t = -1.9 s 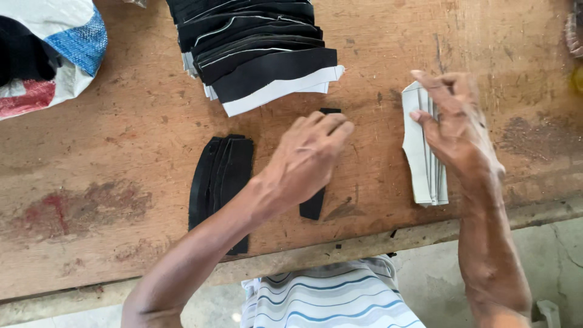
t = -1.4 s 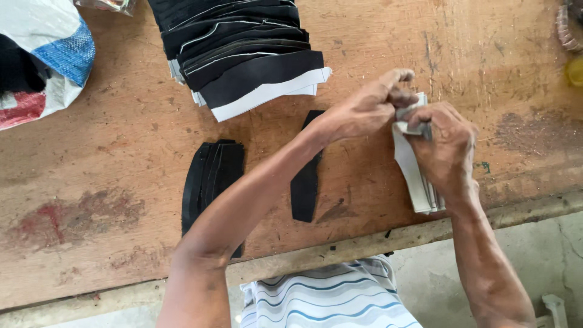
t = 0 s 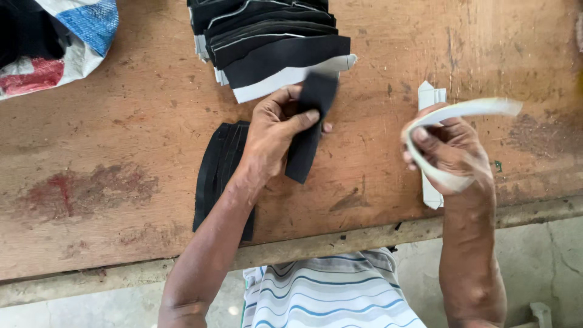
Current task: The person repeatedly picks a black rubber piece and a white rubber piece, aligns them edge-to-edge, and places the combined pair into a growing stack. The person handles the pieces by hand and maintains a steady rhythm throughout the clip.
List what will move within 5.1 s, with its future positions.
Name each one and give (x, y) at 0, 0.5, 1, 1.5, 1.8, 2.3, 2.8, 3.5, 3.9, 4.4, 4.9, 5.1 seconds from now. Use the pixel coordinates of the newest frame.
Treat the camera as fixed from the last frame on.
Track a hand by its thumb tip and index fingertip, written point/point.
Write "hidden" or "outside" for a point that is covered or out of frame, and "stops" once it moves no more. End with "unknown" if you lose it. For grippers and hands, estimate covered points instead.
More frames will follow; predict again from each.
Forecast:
black rubber piece: (310, 126) (317, 121) (317, 127) (316, 127) (317, 126) (316, 125) (308, 122) (308, 125) (300, 117) (303, 121) (304, 127) (303, 126)
white rubber piece: (412, 130) (370, 129) (364, 117) (365, 118) (362, 118) (359, 119) (351, 125) (347, 131) (340, 130) (341, 127) (339, 136) (339, 131)
left hand: (318, 114)/(317, 100) (330, 124)/(325, 91) (336, 128)/(337, 96) (339, 130)/(338, 100) (338, 130)/(337, 102) (339, 131)/(336, 103) (340, 129)/(334, 111) (340, 132)/(336, 109) (331, 118)/(324, 107) (333, 119)/(326, 107) (332, 125)/(331, 102) (333, 122)/(330, 105)
right hand: (416, 126)/(412, 118) (374, 131)/(376, 113) (368, 126)/(371, 111) (367, 128)/(370, 112) (365, 127)/(367, 113) (361, 129)/(366, 114) (351, 131)/(355, 118) (349, 136)/(345, 126) (344, 118)/(344, 111) (348, 117)/(345, 108) (341, 125)/(340, 118) (340, 123)/(342, 120)

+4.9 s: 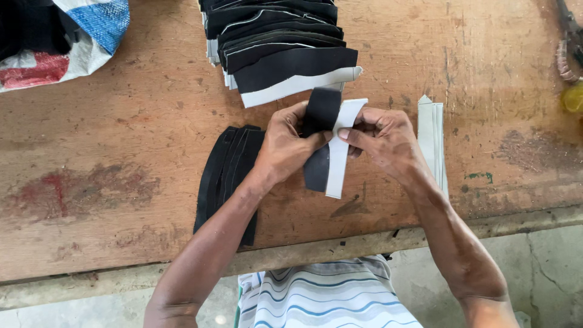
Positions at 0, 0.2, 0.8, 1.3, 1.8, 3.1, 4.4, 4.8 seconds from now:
black rubber piece: (319, 132) (319, 131) (320, 142) (320, 145) (317, 152) stops
right hand: (341, 134)/(340, 126) (340, 131)/(342, 128) (346, 121)/(346, 114) (346, 123)/(345, 117) (344, 134)/(340, 123) (342, 128)/(342, 126) (346, 118)/(347, 108) (342, 123)/(345, 115)

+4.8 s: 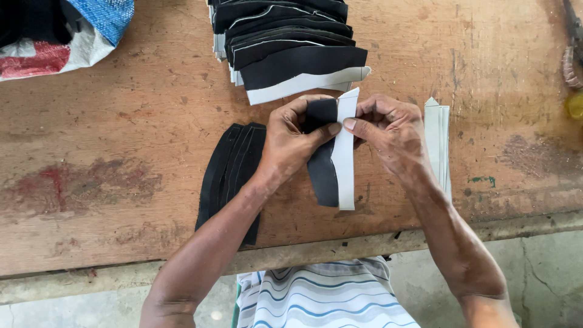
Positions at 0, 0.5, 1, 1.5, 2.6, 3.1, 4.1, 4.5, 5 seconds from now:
black rubber piece: (321, 154) (321, 155) (322, 159) (319, 158) (326, 163) (322, 164) (348, 144) (378, 134) (357, 152)
white rubber piece: (343, 151) (345, 156) (345, 159) (343, 158) (349, 163) (346, 165) (360, 111) (351, 133) (332, 150)
left hand: (340, 128)/(336, 105) (337, 128)/(336, 109) (340, 131)/(338, 107) (333, 122)/(333, 103) (335, 123)/(337, 111) (336, 125)/(338, 113) (290, 94)/(283, 92) (346, 152)/(350, 130) (342, 129)/(341, 125)
right hand: (346, 123)/(350, 115) (352, 116)/(357, 110) (350, 118)/(353, 112) (352, 114)/(356, 101) (351, 114)/(354, 107) (346, 115)/(347, 109) (372, 151)/(375, 121) (383, 142)/(377, 127) (356, 145)/(357, 134)

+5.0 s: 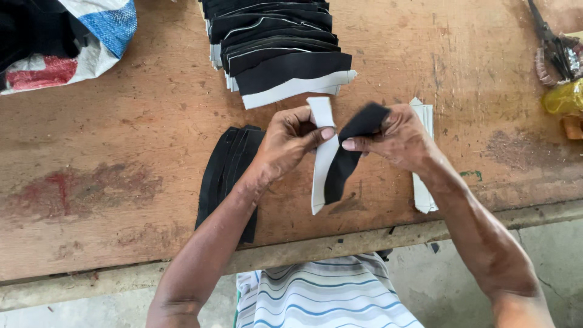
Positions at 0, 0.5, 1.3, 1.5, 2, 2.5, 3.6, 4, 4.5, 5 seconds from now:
black rubber piece: (349, 153) (352, 136) (349, 139) (348, 139) (348, 146) (344, 135) (341, 143) (341, 142) (342, 146) (345, 152)
white rubber piece: (325, 152) (325, 138) (324, 137) (323, 138) (325, 143) (319, 136) (319, 143) (318, 146) (318, 147) (322, 156)
left hand: (333, 131)/(333, 127) (331, 139)/(329, 124) (331, 141)/(327, 124) (330, 142)/(327, 124) (335, 146)/(334, 131) (329, 131)/(325, 115) (331, 136)/(330, 123) (328, 133)/(324, 116) (330, 133)/(326, 114) (331, 139)/(331, 120)
right hand: (348, 146)/(349, 137) (347, 138)/(347, 127) (345, 144)/(347, 137) (344, 144)/(344, 135) (343, 149)/(345, 146) (339, 131)/(339, 120) (333, 137)/(332, 123) (338, 136)/(337, 122) (337, 131)/(337, 118) (346, 132)/(346, 126)

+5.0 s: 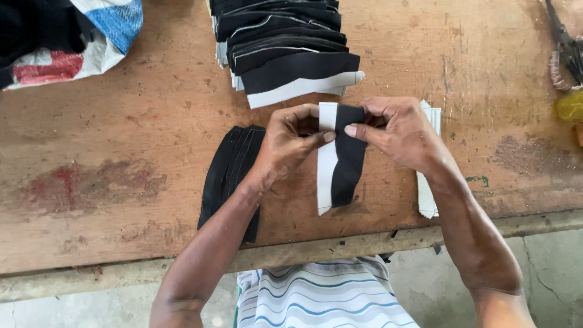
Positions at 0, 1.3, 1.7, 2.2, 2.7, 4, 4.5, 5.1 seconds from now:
black rubber piece: (350, 153) (348, 155) (351, 159) (352, 157) (343, 157) (342, 154) (343, 157) (335, 158)
white rubber piece: (326, 157) (323, 157) (328, 163) (329, 164) (320, 161) (318, 157) (320, 158) (311, 160)
left hand: (336, 139)/(337, 120) (327, 124)/(326, 108) (329, 126)/(329, 105) (330, 126)/(329, 108) (330, 125)/(329, 109) (324, 124)/(323, 107) (327, 129)/(326, 111) (324, 120)/(324, 114)
right hand: (351, 133)/(352, 126) (341, 128)/(345, 115) (341, 130)/(342, 122) (343, 121)/(346, 110) (340, 116)/(344, 108) (339, 119)/(342, 113) (341, 122)/(343, 115) (335, 118)/(336, 110)

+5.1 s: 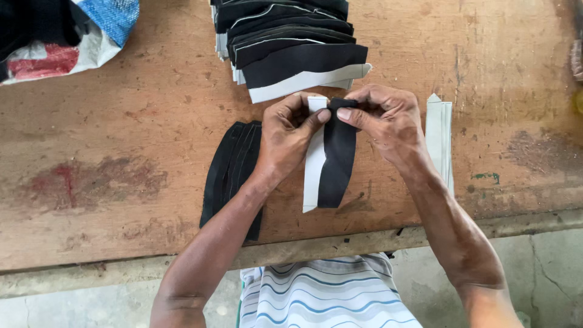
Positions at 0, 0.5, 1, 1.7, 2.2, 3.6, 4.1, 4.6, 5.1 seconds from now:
black rubber piece: (340, 153) (343, 155) (344, 156) (347, 155) (344, 164) (290, 67) (287, 61) (294, 65) (283, 47)
white rubber piece: (315, 155) (318, 158) (321, 161) (324, 160) (321, 167) (299, 95) (291, 83) (295, 89) (291, 67)
small stack of black rubber pieces: (229, 172) (229, 172) (229, 172) (229, 172) (229, 172) (229, 172) (229, 172) (251, 195) (292, 169)
left hand: (329, 114)/(328, 108) (330, 117)/(329, 118) (331, 120)/(328, 123) (324, 107)/(330, 103) (332, 120)/(334, 110) (276, 75)/(279, 57) (268, 161)/(255, 114) (268, 143)/(257, 125) (296, 120)/(286, 110)
right hand: (340, 112)/(342, 103) (340, 108)/(342, 104) (339, 110)/(342, 105) (345, 113)/(343, 102) (341, 112)/(343, 115) (329, 66)/(281, 32) (314, 55)/(276, 31) (301, 85)/(307, 40) (295, 64)/(284, 9)

